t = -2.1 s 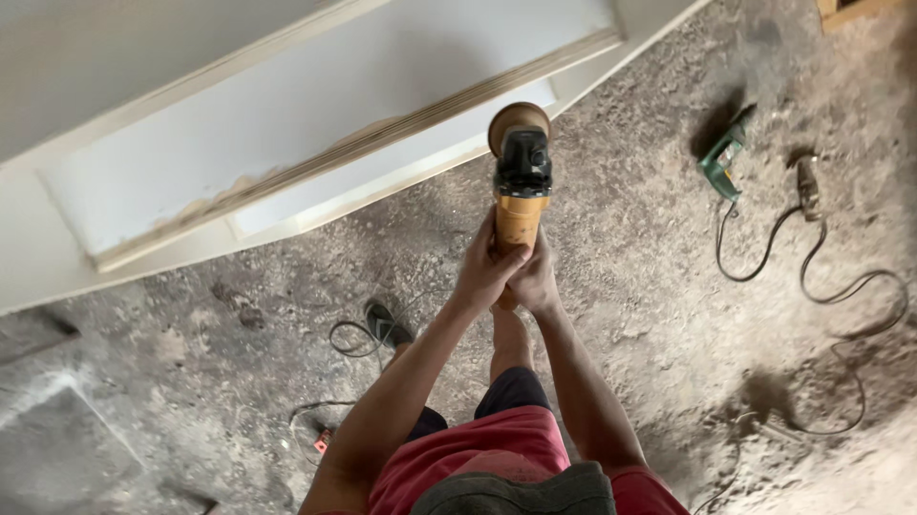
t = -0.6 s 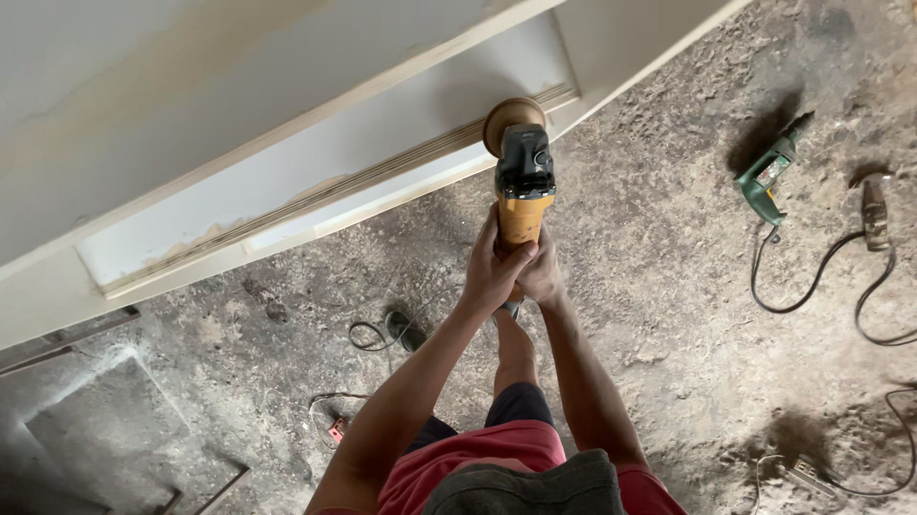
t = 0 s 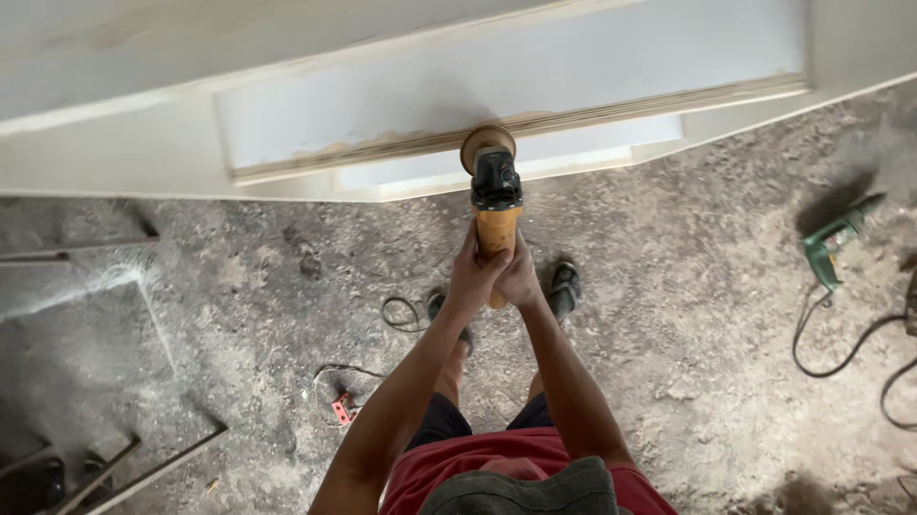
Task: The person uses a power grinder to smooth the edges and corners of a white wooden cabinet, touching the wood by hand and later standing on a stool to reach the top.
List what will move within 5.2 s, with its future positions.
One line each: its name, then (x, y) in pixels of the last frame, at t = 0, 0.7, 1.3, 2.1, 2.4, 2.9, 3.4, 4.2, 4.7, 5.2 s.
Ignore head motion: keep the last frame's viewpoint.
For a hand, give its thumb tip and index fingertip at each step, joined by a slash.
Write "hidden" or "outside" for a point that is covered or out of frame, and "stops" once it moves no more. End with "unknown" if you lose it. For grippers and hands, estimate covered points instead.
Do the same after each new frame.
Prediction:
yellow angle grinder: (496, 212) (561, 289) (675, 311) (724, 334) (717, 353) (728, 379) (745, 363) (792, 284) (788, 349) outside
left hand: (510, 252)/(480, 214) (550, 402)/(534, 347) (575, 396)/(590, 366) (425, 405)/(405, 386) (397, 379)/(378, 357) (383, 377)/(364, 360) (406, 325)/(385, 303) (431, 160)/(387, 104) outside (540, 63)/outside
right hand: (479, 254)/(488, 229) (548, 331)/(539, 322) (660, 336)/(634, 332) (714, 341)/(682, 335) (708, 364)/(676, 353) (729, 381)/(708, 353) (750, 355)/(721, 333) (801, 283)/(774, 262) (803, 339)/(784, 319) outside/(883, 279)

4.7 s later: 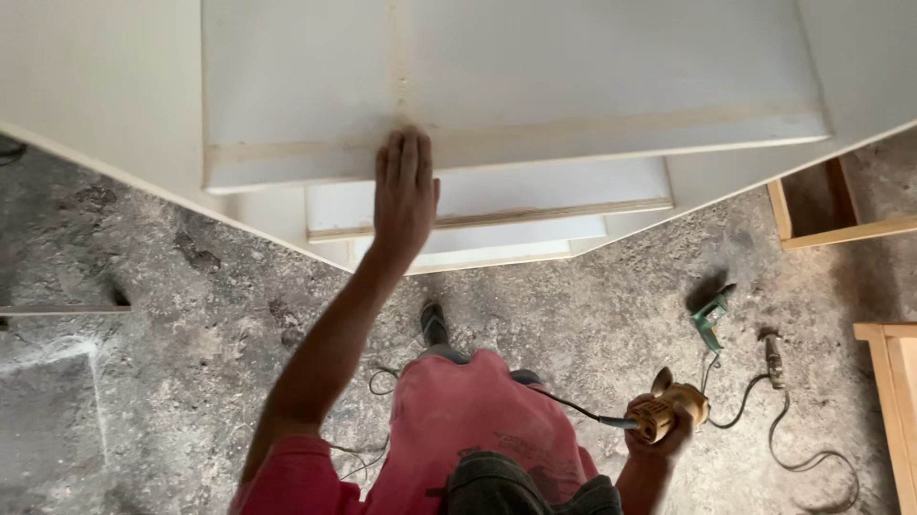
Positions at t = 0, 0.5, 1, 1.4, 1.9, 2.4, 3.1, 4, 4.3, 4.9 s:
yellow angle grinder: (673, 406) (750, 334) (662, 212) (516, 177) (411, 168) (257, 87) (310, 72) hidden hidden hidden
left hand: (441, 174)/(420, 126) (461, 220)/(444, 176) (473, 298)/(458, 254) (502, 307)/(504, 266) (436, 275)/(409, 213) (277, 185)/(214, 123) (307, 169)/(250, 93) (422, 169)/(407, 102) (466, 343)/(477, 316) (467, 364)/(468, 347)
right hand: (679, 396)/(666, 384) (733, 352)/(700, 340) (646, 271)/(610, 256) (498, 262)/(474, 215) (459, 278)/(439, 201) (576, 318)/(582, 307) (574, 380)/(579, 383) (546, 464)/(546, 470) outside outside

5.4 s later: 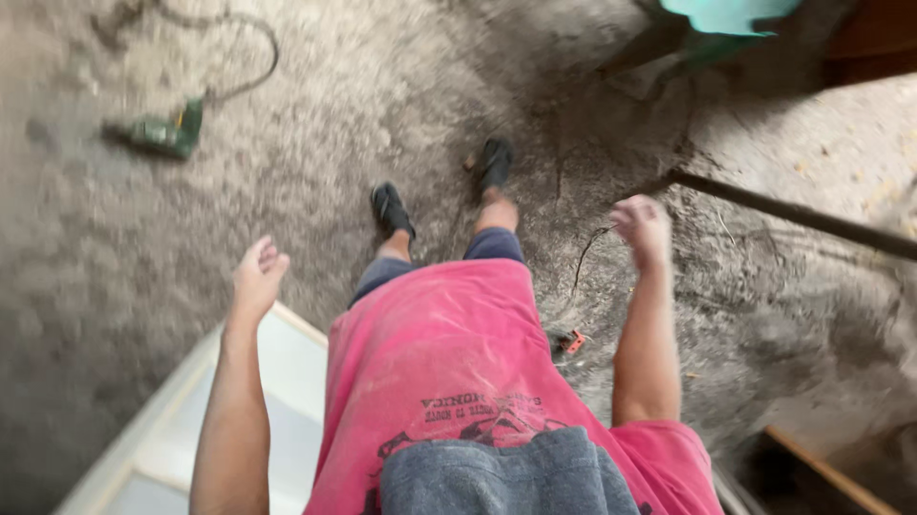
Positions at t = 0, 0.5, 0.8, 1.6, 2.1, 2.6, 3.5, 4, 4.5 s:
turquoise plastic stool: (725, 17) (612, 118) (699, 25) outside (137, 269) (175, 359) stops
left hand: (286, 258)/(268, 238) (324, 459)/(309, 450) (356, 411)/(344, 403) (476, 330)/(470, 335) (597, 231)/(593, 240) (528, 227)/(523, 234) (464, 245)/(459, 247) (421, 279)/(413, 282) (429, 267)/(425, 267)
right hand: (631, 202)/(629, 198) (663, 142)/(641, 136) (719, 71)/(699, 54) outside (201, 127)/(211, 141) (300, 21)/(301, 14) (269, 39)/(251, 12) (305, 101)/(294, 73) (290, 156)/(273, 125)

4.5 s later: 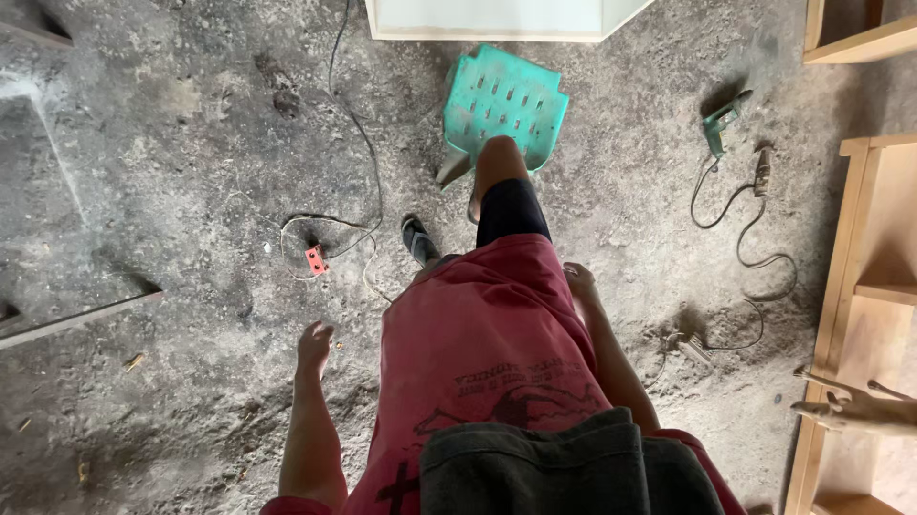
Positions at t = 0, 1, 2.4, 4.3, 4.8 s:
left hand: (336, 316)/(322, 308) (322, 297)/(311, 288) (399, 151)/(377, 114) unknown
right hand: (549, 253)/(556, 246) (551, 255)/(555, 249) (588, 223)/(585, 222) (561, 238)/(556, 247) (549, 239)/(543, 245)

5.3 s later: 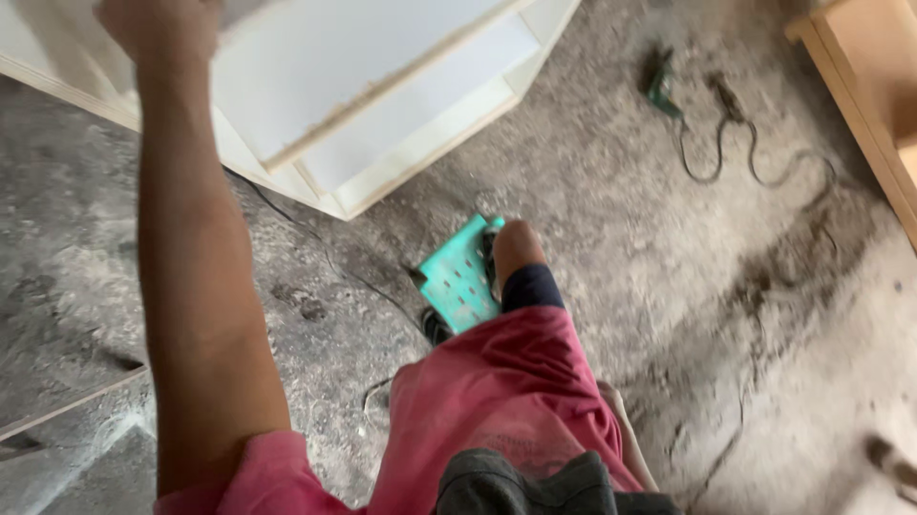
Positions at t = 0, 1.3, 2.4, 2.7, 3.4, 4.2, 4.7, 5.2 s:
yellow angle grinder: hidden (256, 212) (379, 433) (343, 480) outside outside outside outside
right hand: (571, 366)/(573, 362) (591, 302)/(590, 281) (424, 466)/(368, 396) (407, 507)/(347, 426) (420, 504)/(373, 453) (406, 504)/(361, 445) outside/(314, 497) (436, 493)/(392, 415)

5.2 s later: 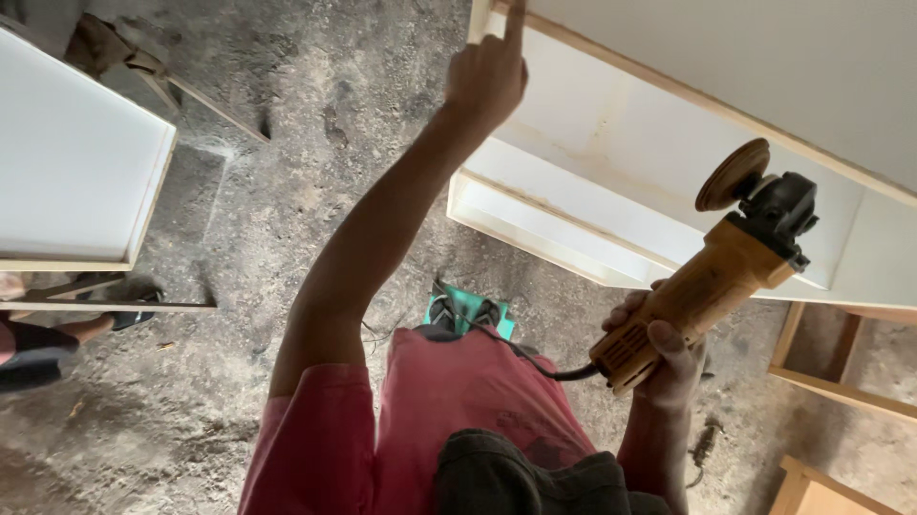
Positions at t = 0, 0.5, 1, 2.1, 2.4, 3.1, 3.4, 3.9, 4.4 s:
yellow angle grinder: (716, 279) (696, 265) (690, 232) (638, 134) (630, 119) (628, 109) (622, 106) stops
left hand: (523, 67)/outside (477, 53)/outside (508, 88)/(499, 12) (590, 290)/(585, 216) (613, 251)/(589, 126) (628, 226)/(594, 102) (622, 220)/(588, 101) stops
right hand: (655, 329)/(654, 286) (637, 318)/(644, 275) (640, 293)/(637, 252) (594, 191)/(597, 178) (591, 176)/(593, 156) (604, 160)/(600, 149) (598, 152)/(595, 144) (594, 153)/(593, 150) (597, 157)/(593, 152)

